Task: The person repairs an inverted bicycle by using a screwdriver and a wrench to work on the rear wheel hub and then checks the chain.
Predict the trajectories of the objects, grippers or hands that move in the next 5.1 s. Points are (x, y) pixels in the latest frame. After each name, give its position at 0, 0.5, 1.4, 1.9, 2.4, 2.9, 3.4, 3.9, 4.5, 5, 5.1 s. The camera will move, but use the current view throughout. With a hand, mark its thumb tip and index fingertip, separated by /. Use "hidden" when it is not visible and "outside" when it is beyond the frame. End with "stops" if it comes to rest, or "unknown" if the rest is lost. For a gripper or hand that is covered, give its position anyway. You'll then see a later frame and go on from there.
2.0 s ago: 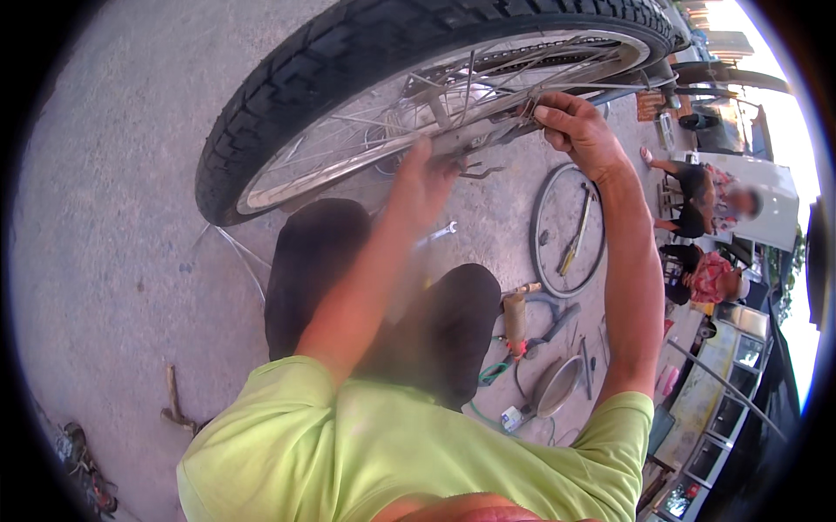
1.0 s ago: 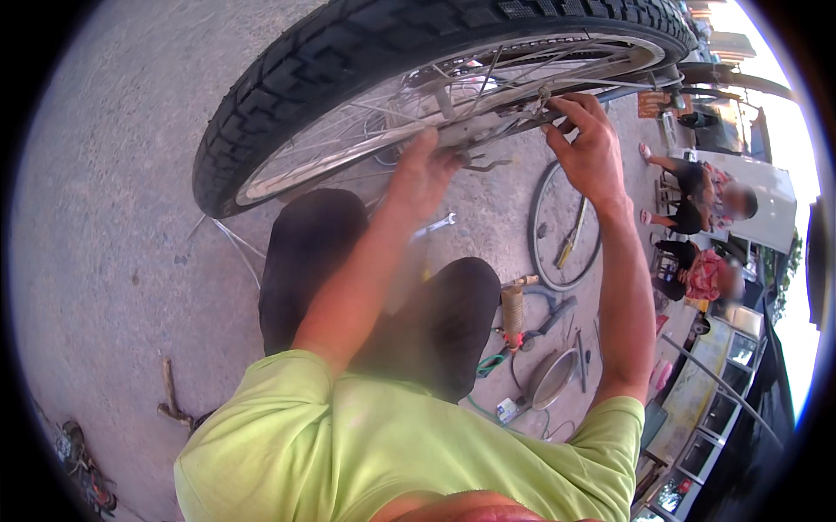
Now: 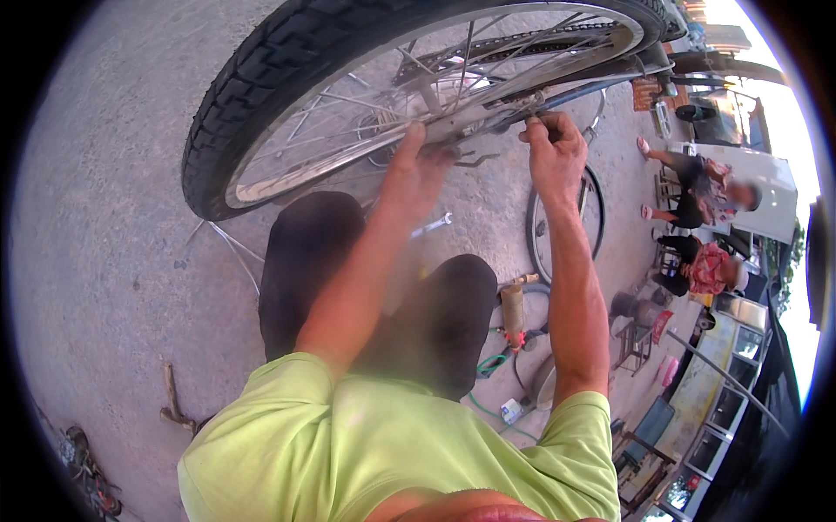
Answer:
left hand: (418, 122)/(440, 113) (418, 122)/(437, 112) (415, 126)/(447, 114) (415, 128)/(447, 117) (406, 131)/(443, 115) (404, 128)/(440, 118) (399, 123)/(442, 119) (403, 124)/(441, 118) (403, 125)/(440, 118) (384, 123)/(423, 116) (380, 122)/(421, 119)
right hand: (534, 119)/(533, 126) (533, 120)/(535, 120) (537, 122)/(537, 118) (548, 133)/(551, 120) (561, 130)/(557, 114) (556, 135)/(547, 132) (539, 133)/(534, 126) (527, 86)/(535, 95) (523, 92)/(536, 90) (518, 116)/(525, 97) (519, 119)/(524, 99)

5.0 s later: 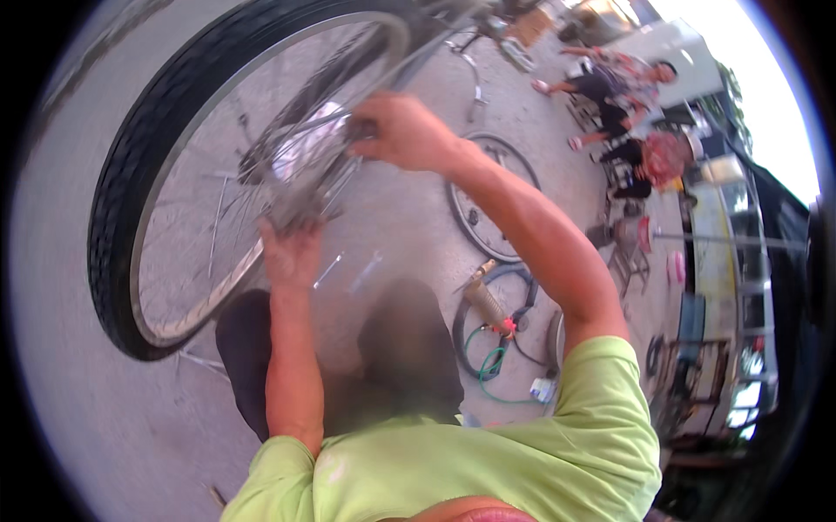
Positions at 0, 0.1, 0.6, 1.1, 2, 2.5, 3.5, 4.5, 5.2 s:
metal bicycle rack with support struts: (311, 187) (323, 182) (321, 189) (352, 178) (355, 203) (346, 213) (346, 214) (346, 205) (342, 205)
left hand: (261, 216)/(297, 190) (260, 216)/(298, 192) (270, 230)/(303, 229) (341, 185)/(325, 162) (350, 149)/(345, 141) (343, 146)/(338, 143) (337, 143)/(325, 137) (329, 132)/(323, 135) (339, 138)/(334, 139)
right hand: (360, 151)/(361, 129) (363, 153)/(361, 131) (364, 151)/(361, 130) (365, 147)/(361, 130) (382, 144)/(375, 136) (362, 148)/(362, 141) (354, 146)/(358, 140) (349, 143)/(352, 139) (347, 143)/(355, 135)

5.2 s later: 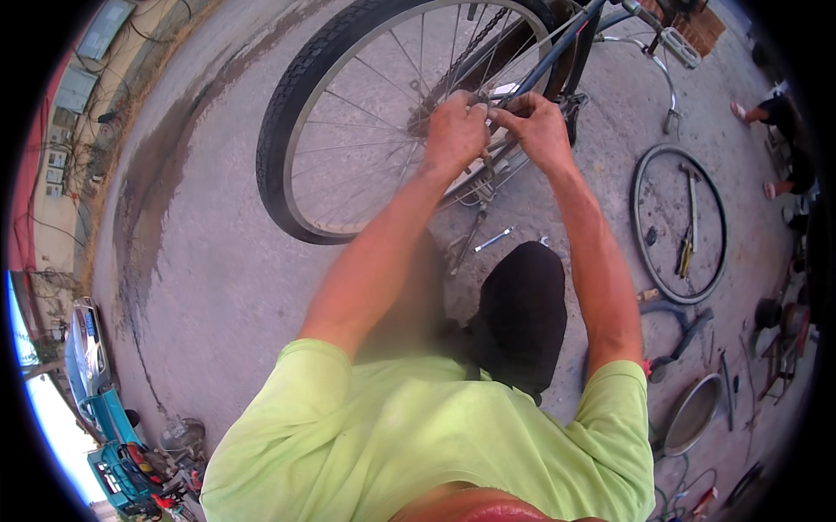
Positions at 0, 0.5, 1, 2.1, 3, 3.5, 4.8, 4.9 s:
metal bicycle rack with support struts: (489, 170) (492, 165) (491, 168) (495, 176) (476, 154) (484, 149) (496, 144) (494, 146)
left hand: (483, 107)/(484, 110) (484, 109)/(486, 112) (484, 110)/(486, 113) (375, 200)/(380, 197) (461, 178)/(466, 172) (452, 155)/(455, 151) (351, 246)/(352, 243) (347, 267)/(349, 264)
right hand: (495, 114)/(508, 109) (500, 120)/(496, 104) (505, 119)/(501, 111) (539, 118)/(540, 110) (557, 118)/(557, 99) (575, 125)/(568, 103) (521, 129)/(521, 121) (519, 129)/(519, 121)

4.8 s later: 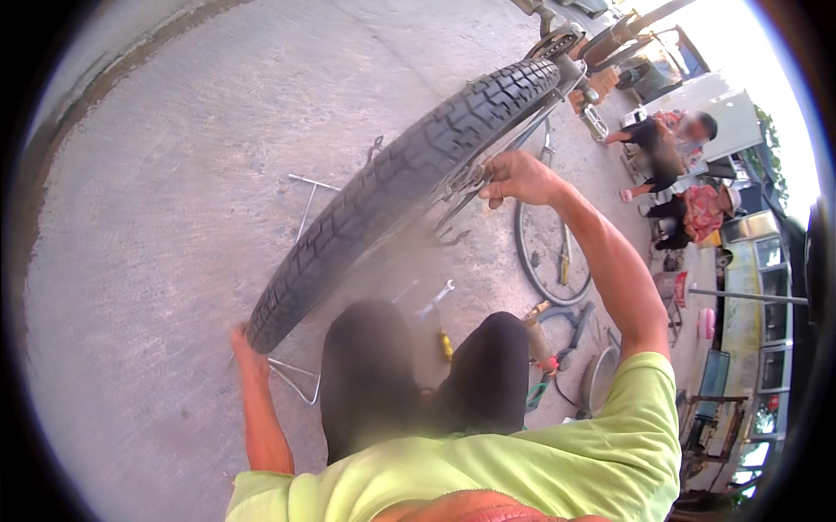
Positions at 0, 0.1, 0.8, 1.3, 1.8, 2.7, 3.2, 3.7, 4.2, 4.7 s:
metal bicycle rack with support struts: (452, 206) (450, 208) (454, 218) (458, 222) (451, 227) (465, 226) (456, 225) hidden hidden hidden
left hand: (251, 322)/(250, 317) (255, 349)/(254, 344) (450, 208)/(440, 199) (453, 174)/(445, 164) (448, 172)/(441, 167) (453, 172)/(442, 159) (436, 160)/(428, 153) (422, 152)/(415, 147) (401, 153)/(402, 154) (416, 159)/(411, 166)
right hand: (484, 194)/(477, 183) (482, 194)/(475, 183) (471, 187)/(464, 173) (464, 184)/(458, 171) (464, 184)/(455, 168) (460, 182)/(450, 172) (455, 178)/(443, 165) (453, 179)/(441, 163) (444, 177)/(435, 161) (441, 174)/(434, 157)

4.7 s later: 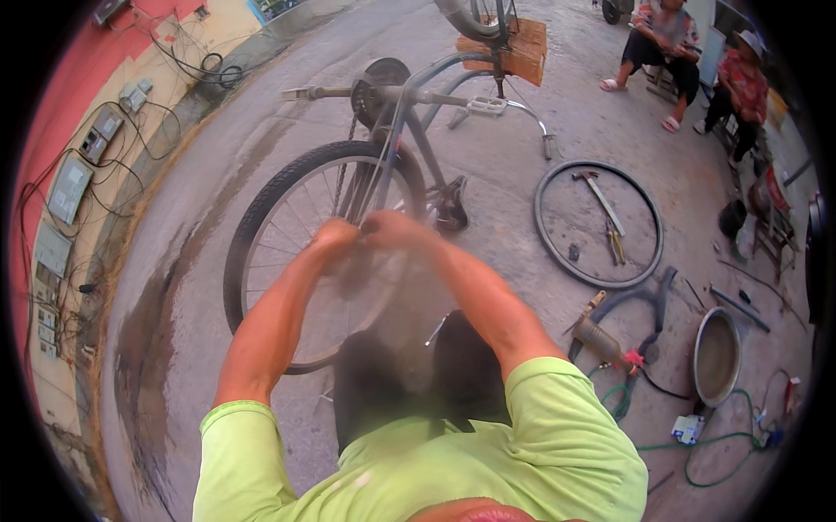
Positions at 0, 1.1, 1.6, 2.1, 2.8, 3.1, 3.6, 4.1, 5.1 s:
left hand: (353, 239)/(354, 244) (366, 240)/(370, 238) (371, 244)/(371, 239) (367, 239)/(368, 237) (367, 232)/(371, 240) (371, 231)/(372, 241) (374, 230)/(372, 240) (372, 232)/(374, 243) (390, 249)/(374, 234)
right hand: (366, 241)/(364, 230) (366, 243)/(364, 236) (372, 242)/(376, 231) (372, 243)/(379, 242) (373, 237)/(380, 241) (379, 239)/(383, 236) (376, 241)/(378, 233) (379, 242)/(371, 230) (387, 237)/(382, 229)

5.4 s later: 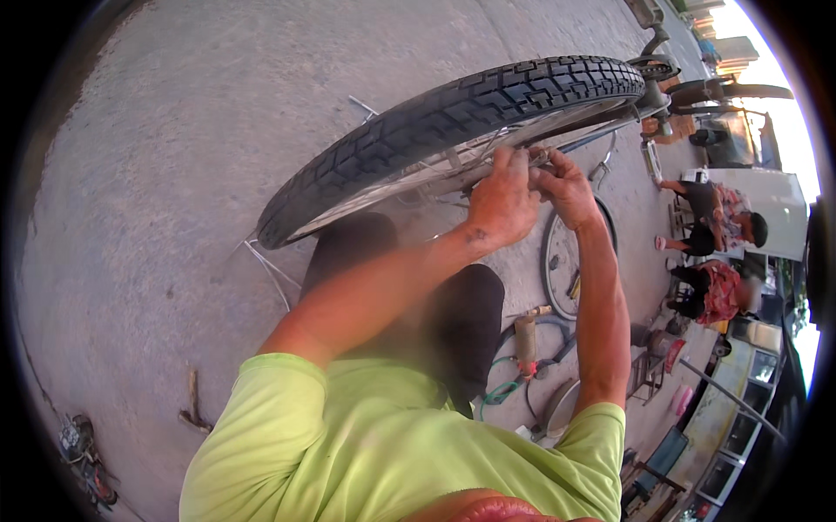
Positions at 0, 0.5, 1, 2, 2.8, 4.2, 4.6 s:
left hand: (531, 192)/(524, 157) (529, 191)/(523, 157) (530, 187)/(518, 152) (529, 184)/(516, 160) (520, 185)/(505, 149) (520, 182)/(512, 167) (530, 188)/(518, 159)
right hand: (533, 173)/(527, 155) (533, 175)/(529, 156) (533, 173)/(530, 157) (531, 168)/(527, 172) (524, 162)/(514, 170) (533, 165)/(535, 155) (526, 167)/(520, 153)

